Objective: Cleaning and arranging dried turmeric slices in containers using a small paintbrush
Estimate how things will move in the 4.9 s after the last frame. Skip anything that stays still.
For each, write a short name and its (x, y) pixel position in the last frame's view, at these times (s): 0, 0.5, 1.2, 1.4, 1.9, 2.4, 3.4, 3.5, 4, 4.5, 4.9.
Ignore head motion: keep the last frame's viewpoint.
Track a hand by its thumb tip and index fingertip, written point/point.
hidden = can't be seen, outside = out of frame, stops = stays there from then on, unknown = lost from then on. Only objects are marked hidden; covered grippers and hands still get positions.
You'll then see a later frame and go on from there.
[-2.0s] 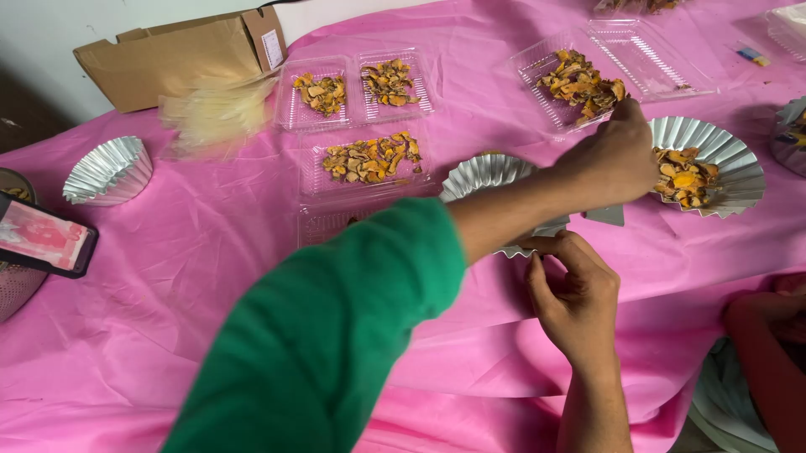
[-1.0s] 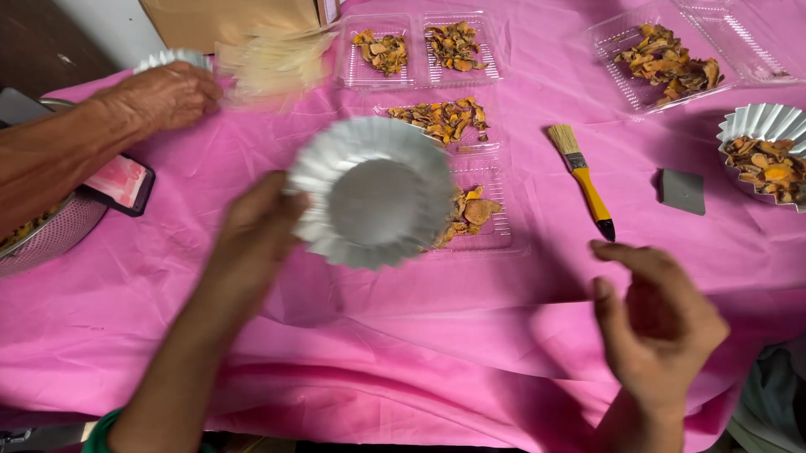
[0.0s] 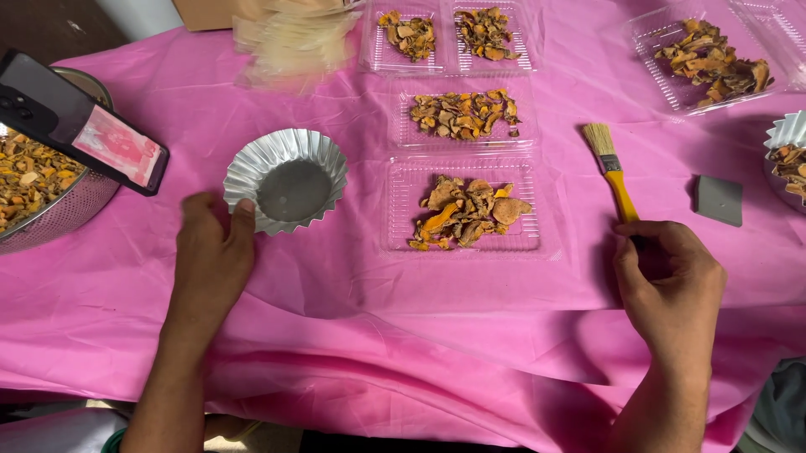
yellow-handled paintbrush: (613, 177) (616, 180) (625, 205) (618, 206) (604, 217) (687, 185) (560, 152) (570, 151) (539, 147) (598, 155) (606, 219)
round turmeric slice: (509, 210) (509, 210) (509, 210) (509, 210) (509, 210) (509, 210) (511, 208) (517, 213) (481, 192) (461, 195) (461, 177)
left hand: (245, 201)/(220, 198) (410, 224)/(406, 228) (359, 215)/(365, 219) (359, 216)/(365, 224) (403, 237)/(388, 209) (389, 233)/(386, 213) (389, 233)/(384, 210) (392, 233)/(385, 208) (460, 205)/(466, 223) (440, 198)/(447, 217) (444, 183)/(443, 202)
right hand: (629, 245)/(620, 233) (621, 243)/(622, 210) (634, 254)/(641, 224) (635, 257)/(642, 214) (613, 262)/(636, 249) (671, 233)/(700, 196) (523, 225)/(529, 198) (536, 223)/(539, 207) (506, 215)/(497, 202) (513, 261)/(544, 197) (669, 212)/(617, 195)

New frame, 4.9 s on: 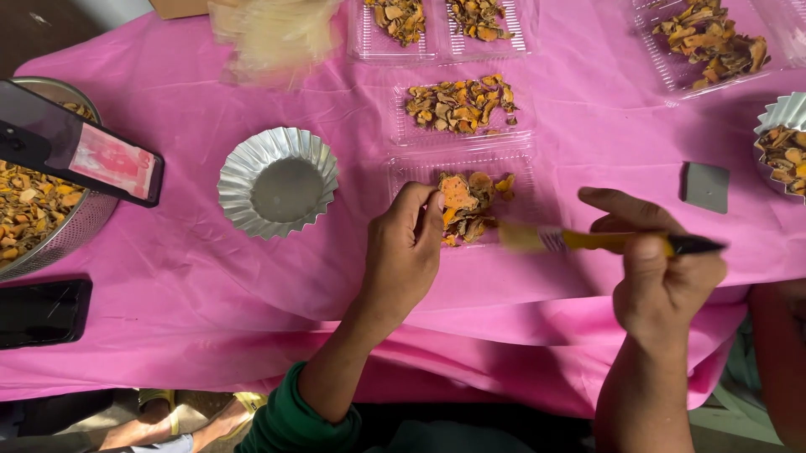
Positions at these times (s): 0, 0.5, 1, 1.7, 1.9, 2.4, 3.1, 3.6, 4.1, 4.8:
yellow-handled paintbrush: (592, 240) (521, 252) (548, 239) (529, 249) (501, 237) (538, 233) (500, 167) (499, 176) (513, 274) (528, 258)
round turmeric slice: (456, 193) (465, 189) (458, 186) (445, 190) (441, 192) (432, 185) (467, 208) (473, 218) (445, 193) (439, 192)
left hand: (440, 201)/(439, 217) (445, 197)/(451, 203) (446, 196)/(447, 205) (427, 197)/(431, 206) (427, 196)/(431, 206) (418, 194)/(414, 210) (431, 211)/(440, 216) (455, 234)/(462, 237) (430, 211)/(440, 214) (426, 213)/(439, 200)
right hand: (648, 239)/(604, 209) (568, 256)/(537, 251) (597, 263)/(571, 242) (550, 272)/(527, 261) (503, 266)/(494, 255) (555, 249)/(550, 262) (478, 209)/(480, 207) (479, 214)/(481, 209) (512, 282)/(499, 266) (538, 284)/(520, 255)

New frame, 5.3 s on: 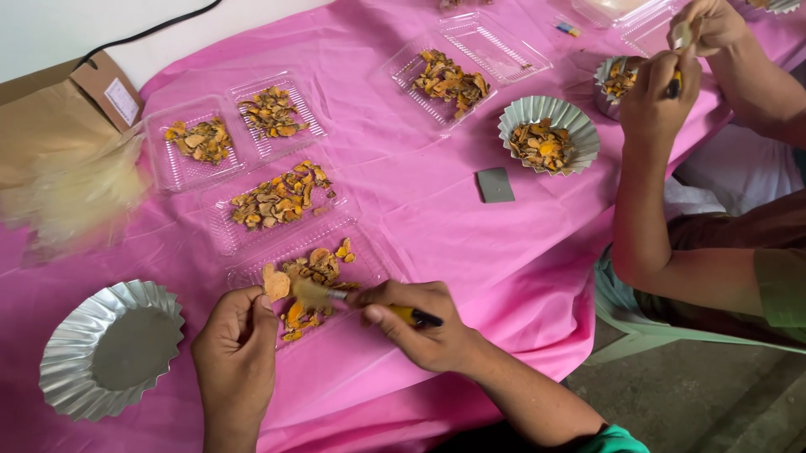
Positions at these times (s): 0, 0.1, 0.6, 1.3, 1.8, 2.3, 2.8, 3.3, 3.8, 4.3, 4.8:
yellow-handled paintbrush: (363, 301) (365, 287) (333, 311) (352, 306) (358, 296) (372, 330) (365, 294) (462, 287) (470, 261) (489, 254) (469, 207)
round turmeric slice: (276, 282) (277, 282) (256, 291) (250, 300) (262, 300) (263, 302) (316, 360) (402, 314) (419, 272) (443, 260) (434, 225)
left hand: (266, 304)/(276, 304) (266, 302)/(277, 302) (268, 298)/(280, 298) (266, 311)/(274, 314) (274, 306)/(283, 306) (278, 313)/(289, 317) (342, 366)/(345, 359) (363, 400)/(356, 401) (341, 417)/(337, 420) stops
right hand: (372, 312)/(363, 313) (379, 299)/(362, 287) (338, 315)/(318, 312) (367, 309)/(358, 310) (379, 309)/(364, 292) (392, 337)/(384, 330) (359, 332)/(354, 309) (443, 298)/(453, 292) (453, 273)/(467, 268) (471, 268)/(489, 260) (460, 237)/(456, 226)

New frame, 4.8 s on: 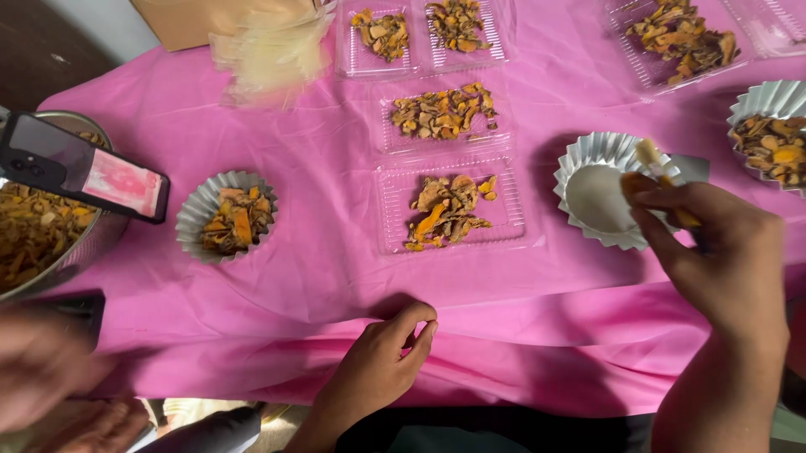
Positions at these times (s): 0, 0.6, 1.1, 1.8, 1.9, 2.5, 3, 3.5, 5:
yellow-handled paintbrush: (667, 186) (637, 197) (648, 201) (561, 263) (547, 251) (496, 237) (541, 249) (535, 250) (462, 187)
round turmeric slice: (637, 187) (607, 190) (605, 202) stops
long orange turmeric slice: (428, 221) (428, 221) (428, 221) (423, 209) (424, 202) (417, 220) (426, 211) (427, 204) (437, 216)
left hand: (431, 336)/(431, 334) (433, 335)/(431, 337) (416, 266)/(415, 251) (420, 224)/(412, 238) (419, 224)/(420, 240) (409, 221)/(410, 223) (421, 217)/(416, 232) (425, 217)/(417, 230) (428, 215)/(436, 221)
right hand: (636, 217)/(639, 203) (611, 219)/(606, 205) (621, 216)/(618, 201) (584, 278)/(571, 265) (563, 259)/(548, 250) (505, 242)/(489, 237) (551, 258)/(538, 250) (545, 256)/(531, 248) (443, 205)/(441, 208)

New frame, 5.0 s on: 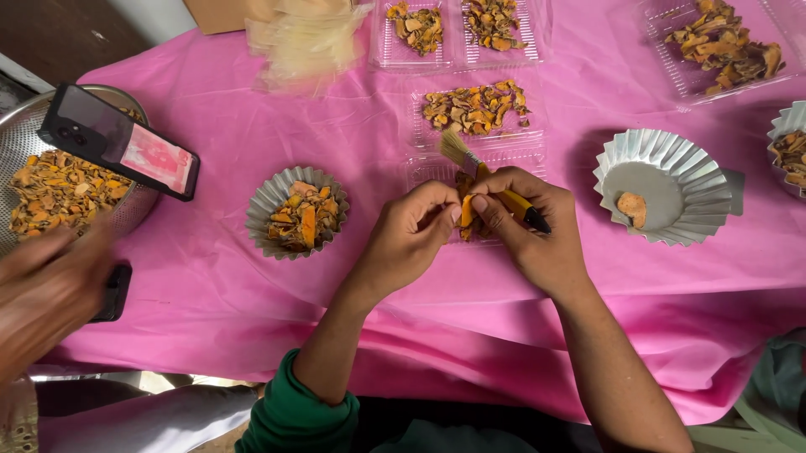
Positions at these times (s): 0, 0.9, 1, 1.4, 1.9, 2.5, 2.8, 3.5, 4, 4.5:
yellow-handled paintbrush: (494, 182) (536, 246) (542, 229) (519, 243) (536, 249) (539, 244) (534, 243) (506, 221) (490, 222) (509, 251)
long orange turmeric slice: (466, 210) (449, 195) (453, 197) (452, 201) (449, 199) (452, 199) (452, 198) (470, 214) (461, 210) (442, 193)
left hand: (456, 208)/(464, 215) (440, 201)/(449, 208) (445, 201)/(452, 208) (446, 201)/(448, 215) (442, 203)/(447, 213) (444, 205)/(446, 218) (444, 204)/(446, 217) (437, 214)/(449, 220) (460, 221)/(468, 226) (440, 207)/(434, 227)
right hand: (474, 199)/(471, 202) (542, 259)/(531, 239) (544, 246)/(536, 221) (525, 260)/(512, 243) (547, 264)/(535, 253) (550, 257)/(534, 247) (546, 255)/(525, 249) (483, 239)/(478, 244) (471, 246)/(466, 257) (507, 263)/(489, 251)

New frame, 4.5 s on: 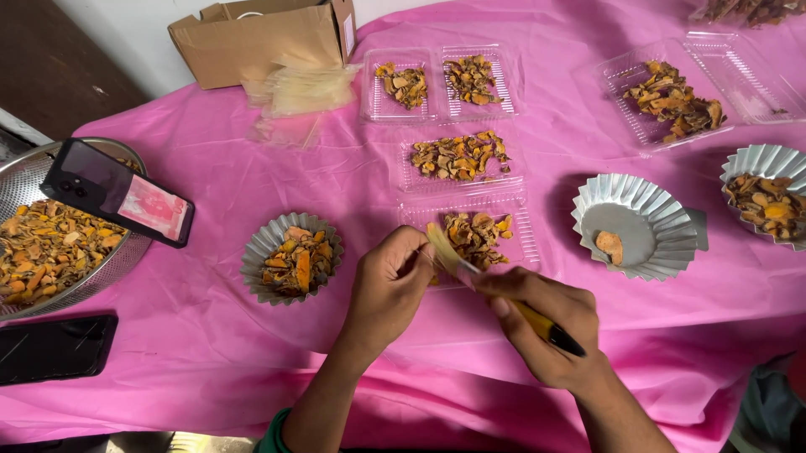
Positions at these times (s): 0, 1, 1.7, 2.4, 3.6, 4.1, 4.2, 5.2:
yellow-handled paintbrush: (499, 289) (498, 303) (510, 296) (507, 291) (498, 241) (689, 220) (688, 222) (591, 274)
long orange turmeric slice: (433, 235) (432, 224) (444, 237) (434, 241) (467, 254) (649, 225) (642, 231) (645, 242)
left hand: (432, 248)/(426, 267) (433, 235)/(437, 256) (447, 254)/(432, 276) (439, 256)/(441, 271) (462, 268)/(459, 275) (455, 262)/(451, 264) (456, 264)/(448, 271) (448, 258)/(431, 272)
right hand: (498, 301)/(481, 290) (504, 323)/(495, 319) (513, 316)/(494, 293) (508, 307)/(489, 284) (473, 263)/(469, 253) (652, 236)/(659, 233) (646, 238)/(656, 234) (572, 294)/(563, 289)

